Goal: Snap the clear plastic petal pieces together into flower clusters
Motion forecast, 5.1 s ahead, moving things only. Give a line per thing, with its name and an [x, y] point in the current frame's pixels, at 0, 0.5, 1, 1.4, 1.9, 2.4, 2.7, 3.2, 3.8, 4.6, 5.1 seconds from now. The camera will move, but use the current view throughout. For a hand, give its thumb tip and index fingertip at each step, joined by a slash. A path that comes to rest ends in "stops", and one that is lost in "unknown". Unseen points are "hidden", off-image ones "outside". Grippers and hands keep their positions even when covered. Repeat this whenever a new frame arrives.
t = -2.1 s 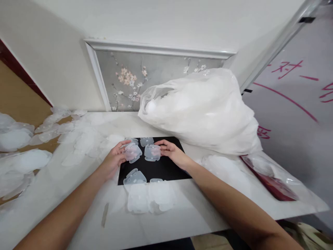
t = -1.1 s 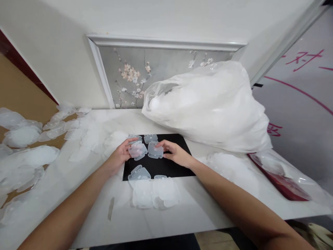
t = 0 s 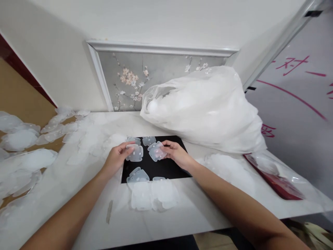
clear plastic petal piece: [135, 153] [137, 155] [142, 202] [142, 202] hidden hidden hidden hidden hidden hidden hidden
clear plastic petal piece: [157, 151] [157, 152] [160, 183] stops
clear plastic petal piece: [134, 140] [134, 140] [134, 140] [133, 142] [137, 149] [136, 149] [134, 150] [134, 151] [134, 151] [140, 147] [136, 151]
clear plastic petal piece: [149, 141] [149, 141] [149, 141] [148, 140] [153, 150] [153, 152] [153, 152] [154, 153] [154, 154] [153, 154] [155, 150]
left hand: [135, 147]/[136, 149] [133, 144]/[139, 146] [142, 162]/[143, 165] [131, 157]/[138, 153] [134, 151]/[135, 143] [133, 152]/[136, 144] [131, 150]/[137, 148] [131, 147]/[133, 141] [132, 160]/[138, 141] [138, 153]/[139, 156] [132, 144]/[132, 146]
right hand: [159, 147]/[159, 147] [160, 145]/[161, 147] [155, 163]/[155, 163] [154, 151]/[148, 149] [158, 150]/[158, 145] [159, 145]/[158, 142] [157, 149]/[158, 144] [160, 152]/[159, 147] [161, 153]/[159, 148] [157, 150]/[159, 150] [161, 141]/[160, 143]

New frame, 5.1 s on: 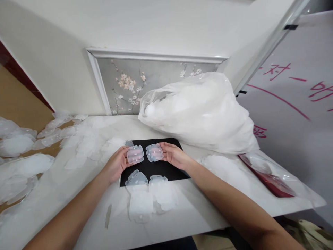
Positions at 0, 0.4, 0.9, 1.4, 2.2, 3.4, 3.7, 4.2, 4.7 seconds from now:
clear plastic petal piece: [135, 154] [136, 155] [136, 155] [140, 170] [143, 194] stops
clear plastic petal piece: [154, 153] [155, 152] [155, 152] [160, 159] [165, 192] stops
clear plastic petal piece: [128, 144] [128, 144] [128, 144] [128, 144] [128, 144] [149, 155] [151, 155] stops
left hand: [131, 147]/[131, 149] [128, 144]/[135, 147] [127, 143]/[135, 146] [143, 164]/[147, 157] [109, 150]/[111, 154] [127, 164]/[133, 142] [127, 163]/[129, 139] [127, 165]/[134, 142] [126, 168]/[136, 145]
right hand: [159, 144]/[158, 146] [161, 139]/[159, 146] [161, 140]/[158, 146] [158, 157]/[160, 154] [136, 145]/[134, 147] [157, 158]/[153, 153] [159, 158]/[155, 145] [163, 159]/[155, 147] [163, 159]/[154, 149]

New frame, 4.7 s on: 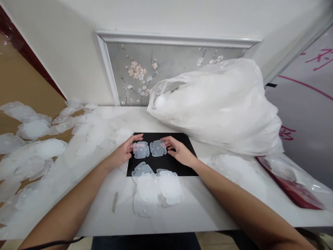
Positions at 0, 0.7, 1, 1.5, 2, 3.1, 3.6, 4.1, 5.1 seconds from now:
bunch of clear plastic petals: [157, 189] [157, 189] [157, 189] [157, 189] [158, 187] [144, 133] hidden hidden hidden
left hand: [131, 158]/[142, 136] [140, 140]/[141, 142] [135, 138]/[142, 139] [135, 136]/[144, 140] [150, 196]/[159, 175] [119, 134]/[130, 129] [125, 137]/[129, 136] [116, 135]/[121, 134] [114, 136]/[115, 134]
right hand: [170, 152]/[161, 142] [165, 142]/[164, 140] [165, 140]/[163, 140] [165, 139]/[162, 141] [168, 193]/[157, 169] [138, 126]/[144, 120] [163, 87]/[176, 76] unknown

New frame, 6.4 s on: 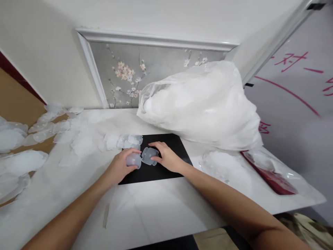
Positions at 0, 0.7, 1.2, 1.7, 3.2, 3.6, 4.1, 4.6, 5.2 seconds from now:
clear plastic petal piece: [134, 160] [132, 158] [131, 156] [132, 159] [133, 157] [140, 169] [138, 161] [138, 163] [139, 181]
clear plastic petal piece: [150, 156] [150, 156] [151, 157] [151, 158] [148, 156] [151, 153] [152, 153] [157, 152] [159, 171]
left hand: [138, 166]/[141, 153] [140, 160]/[138, 158] [138, 158]/[138, 154] [137, 157]/[139, 155] [132, 168]/[139, 147] [137, 162]/[134, 163] [137, 155]/[137, 151] [135, 153]/[138, 152] [140, 181]/[138, 175]
right hand: [152, 157]/[148, 146] [155, 153]/[150, 147] [156, 153]/[151, 145] [157, 152]/[153, 144] [154, 157]/[154, 158] [155, 149]/[155, 146] [156, 143]/[154, 146] [158, 144]/[160, 146] [154, 159]/[157, 159]

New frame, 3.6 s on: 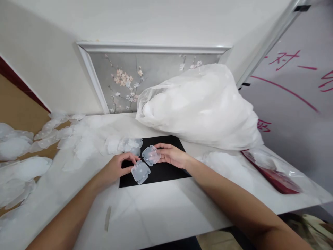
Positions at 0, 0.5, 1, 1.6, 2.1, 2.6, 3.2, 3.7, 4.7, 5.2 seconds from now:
clear plastic petal piece: [140, 172] [138, 164] [138, 166] [140, 183] [139, 182] [139, 182] [139, 182] [139, 182] hidden hidden
clear plastic petal piece: [151, 156] [152, 156] [157, 155] [159, 173] [159, 178] [159, 178] [159, 178] [159, 178] hidden hidden
clear plastic petal piece: hidden hidden hidden [130, 151] [127, 152] [134, 162] [133, 158] [135, 158] [142, 190] [142, 190]
clear plastic petal piece: hidden hidden hidden [135, 144] [134, 145] [151, 157] [153, 153] [154, 155] [162, 185] [162, 185]
left hand: [137, 165]/[134, 165] [137, 158]/[137, 154] [135, 156]/[138, 155] [140, 183]/[139, 177] [129, 156]/[131, 160] [126, 164]/[130, 166] [131, 152]/[128, 155] [127, 147]/[132, 150] [120, 154]/[129, 151] [118, 147]/[118, 149]
right hand: [154, 151]/[154, 149] [155, 146]/[154, 149] [157, 147]/[159, 149] [154, 162]/[156, 162] [138, 149]/[135, 147] [159, 158]/[153, 157] [156, 147]/[159, 149] [157, 145]/[157, 150] [134, 157]/[133, 158] [134, 151]/[134, 151]

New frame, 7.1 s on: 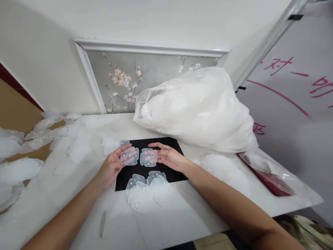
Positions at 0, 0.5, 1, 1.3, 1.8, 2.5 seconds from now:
left hand: [122, 169]/[131, 146] [126, 169]/[130, 144] [132, 165]/[133, 145] [130, 155]/[131, 153] [127, 148]/[132, 154] [126, 148]/[134, 156]
right hand: [155, 154]/[149, 146] [160, 166]/[148, 149] [153, 151]/[151, 152] [154, 147]/[155, 147] [156, 142]/[151, 147] [156, 143]/[150, 149]

